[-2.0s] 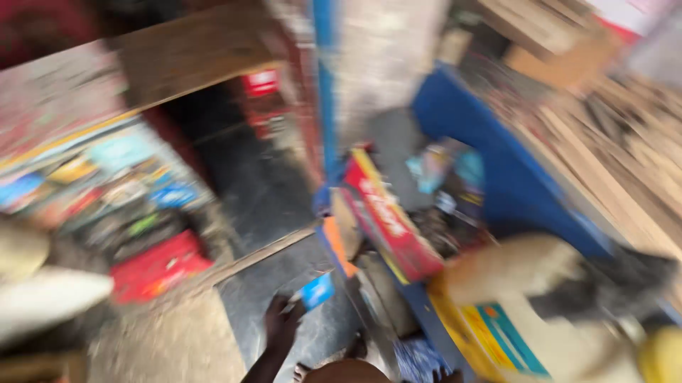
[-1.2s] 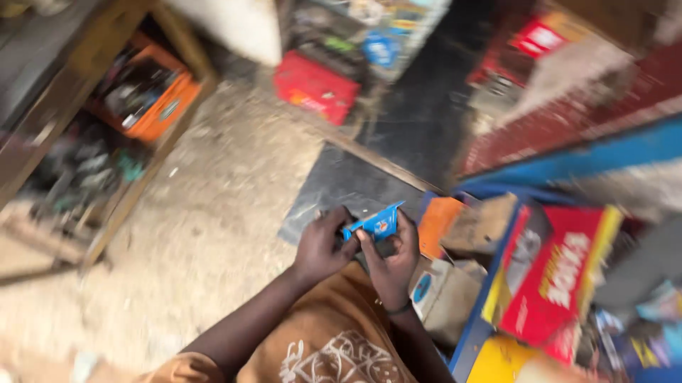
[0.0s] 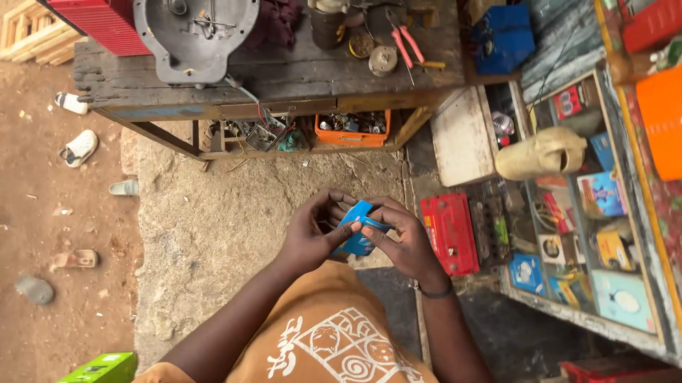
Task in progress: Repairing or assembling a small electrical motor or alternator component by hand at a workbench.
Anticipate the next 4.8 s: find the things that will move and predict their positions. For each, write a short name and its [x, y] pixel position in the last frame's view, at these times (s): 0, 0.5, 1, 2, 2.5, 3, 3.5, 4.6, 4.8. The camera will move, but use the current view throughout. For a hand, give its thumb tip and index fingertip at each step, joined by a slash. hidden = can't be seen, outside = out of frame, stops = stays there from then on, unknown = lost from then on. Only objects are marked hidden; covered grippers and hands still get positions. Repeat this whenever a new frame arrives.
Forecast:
small blue cardboard box: [359, 229] [422, 206] [551, 129] [581, 63] [551, 55] [447, 40] [443, 94] [481, 83] [483, 81]
left hand: [357, 227]/[351, 203] [411, 200]/[405, 185] [514, 105]/[513, 119] [550, 69]/[546, 74] [494, 70]/[492, 71] [422, 68]/[395, 61] [440, 77]/[419, 75] [487, 60]/[463, 57] [494, 56]/[466, 63]
right hand: [364, 230]/[363, 224] [418, 200]/[417, 199] [549, 101]/[528, 120] [577, 74]/[561, 68] [584, 13]/[572, 19] [459, 33]/[440, 11] [443, 64]/[440, 59] [493, 35]/[476, 23] [488, 33]/[467, 31]

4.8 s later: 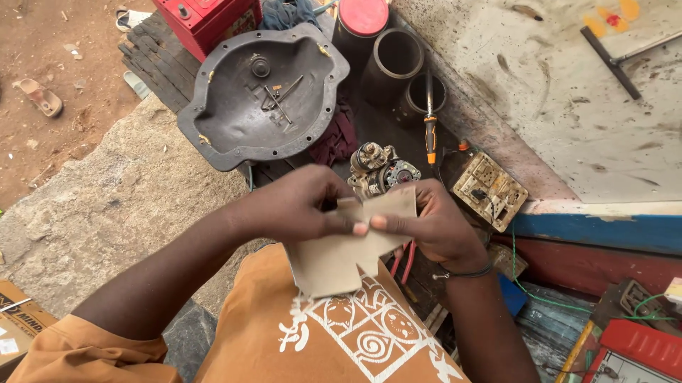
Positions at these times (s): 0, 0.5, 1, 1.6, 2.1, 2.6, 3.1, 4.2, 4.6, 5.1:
small blue cardboard box: [346, 245] [345, 235] [317, 208] [325, 201] [313, 201] stops
blue and grey cardboard strip: hidden hidden [452, 200] [439, 219] [363, 230] [350, 236] [351, 217] [349, 221] [348, 222] [345, 228]
left hand: [364, 237]/[354, 227] [360, 217]/[360, 214] [314, 191]/[307, 187] [311, 194]/[295, 183] [348, 229]/[350, 217] [331, 235]/[339, 229] [335, 223]/[324, 216] [353, 222]/[354, 215] [339, 226]/[341, 221] [345, 217]/[343, 217]
right hand: [379, 223]/[374, 212] [380, 204]/[377, 195] [447, 203]/[451, 187] [436, 223]/[443, 212] [370, 232]/[374, 213] [363, 235]/[359, 227] [370, 227]/[358, 224] [371, 216]/[368, 207] [354, 222]/[356, 212] [353, 225]/[362, 225]

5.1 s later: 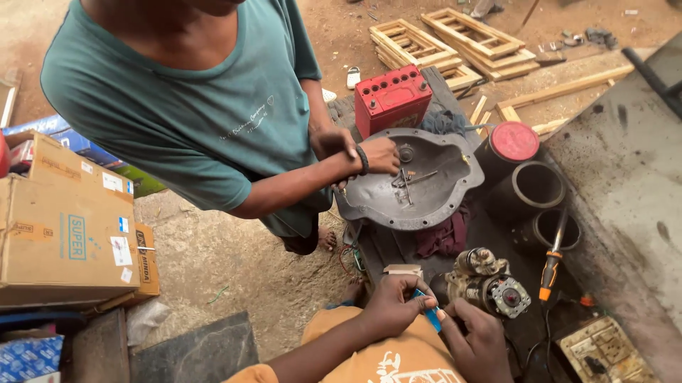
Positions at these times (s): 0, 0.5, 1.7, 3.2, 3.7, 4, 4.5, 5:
blue and grey cardboard strip: [430, 313] [430, 311] [459, 332] [475, 311] [476, 315] [467, 297] [460, 319] [443, 337]
left hand: [435, 303]/[432, 302] [433, 303]/[431, 300] [460, 308]/[457, 309] [467, 306]/[470, 291] [468, 305]/[474, 292] [457, 289]/[463, 273] [461, 305]/[459, 294] [456, 305]/[457, 311]
right hand: [441, 314]/[449, 318] [500, 360]/[499, 355] [465, 313]/[462, 314] [465, 317]/[468, 305] [461, 321]/[469, 311] [453, 309]/[466, 295] [468, 309]/[466, 307] [469, 319]/[460, 302]

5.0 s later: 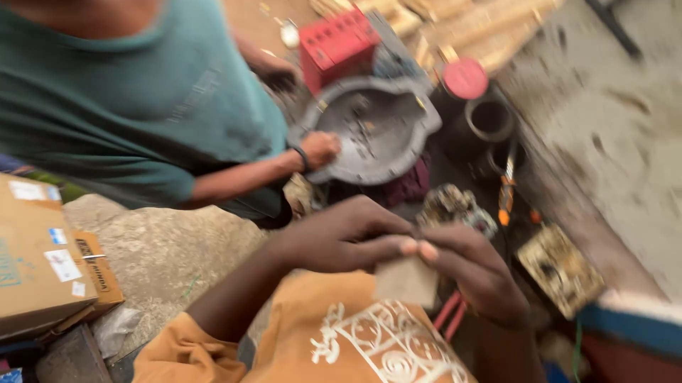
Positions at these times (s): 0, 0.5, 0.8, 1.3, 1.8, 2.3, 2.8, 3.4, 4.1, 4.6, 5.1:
blue and grey cardboard strip: [406, 279] [409, 280] [420, 343] [406, 282] [411, 252] [433, 236] [445, 256] [483, 278] [438, 258] stops
blue and grey cardboard scrap: hidden hidden hidden hidden hidden hidden [395, 228] [390, 213] hidden hidden hidden
left hand: [413, 246]/[415, 252] [408, 235]/[381, 255] [411, 303]/[408, 307] [411, 262]/[393, 277] [410, 234]/[404, 248] [402, 223]/[414, 237] [407, 233]/[413, 240] [397, 225]/[405, 211] [426, 259]/[437, 249] [425, 253]/[439, 246] [420, 253]/[439, 247]
right hand: [428, 257]/[418, 242] [433, 243]/[415, 242] [438, 308]/[430, 298] [418, 283]/[409, 273] [419, 247]/[414, 242] [414, 241]/[414, 237] [419, 247]/[425, 239] [487, 285]/[488, 282] [455, 271]/[455, 264] [458, 271]/[458, 266] [459, 274]/[459, 271]

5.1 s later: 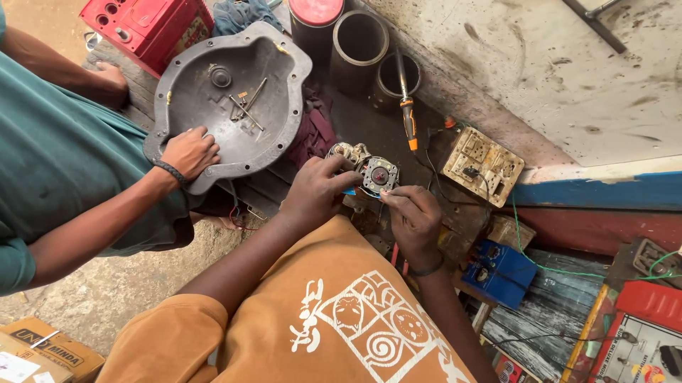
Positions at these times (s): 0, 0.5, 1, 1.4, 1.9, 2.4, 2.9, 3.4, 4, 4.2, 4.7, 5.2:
left hand: [345, 192]/[359, 179] [342, 195]/[358, 180] [341, 190]/[353, 178] [349, 183]/[356, 175] [358, 186]/[356, 179] [369, 181]/[357, 182] [360, 193]/[350, 184] [361, 202]/[349, 195] [350, 203]/[351, 194] [346, 200]/[353, 189] [354, 193]/[362, 184] [348, 192]/[361, 182]
right hand: [387, 197]/[385, 194] [384, 196]/[385, 195] [382, 194]/[381, 189] [388, 190]/[386, 184] [383, 190]/[384, 184] [378, 189]/[384, 180] [380, 198]/[385, 191] [375, 215]/[378, 202] [386, 208]/[380, 198] [385, 205]/[380, 197] [396, 198]/[395, 197] [388, 201]/[388, 198]

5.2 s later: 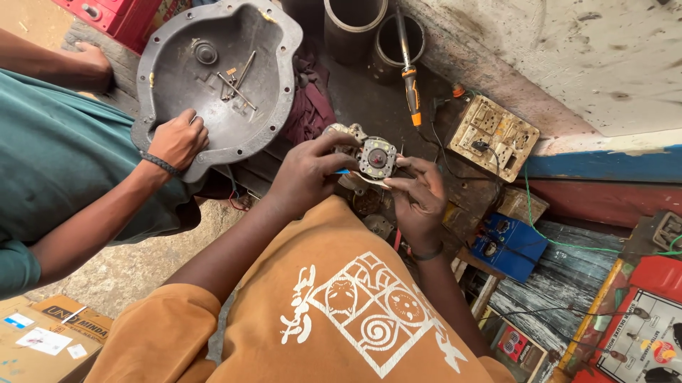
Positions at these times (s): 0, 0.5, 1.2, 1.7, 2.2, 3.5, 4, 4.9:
left hand: [341, 177]/[353, 166] [337, 171]/[348, 162] [342, 172]/[343, 159] [346, 174]/[345, 162] [348, 175]/[341, 162] [349, 173]/[345, 160] [346, 172]/[347, 158] [335, 165]/[332, 141]
right hand: [384, 184]/[384, 182] [379, 182]/[379, 181] [377, 175]/[386, 171] [380, 176]/[382, 171] [388, 173]/[389, 173] [387, 177]/[382, 172] [387, 174]/[383, 172] [367, 178]/[394, 124]

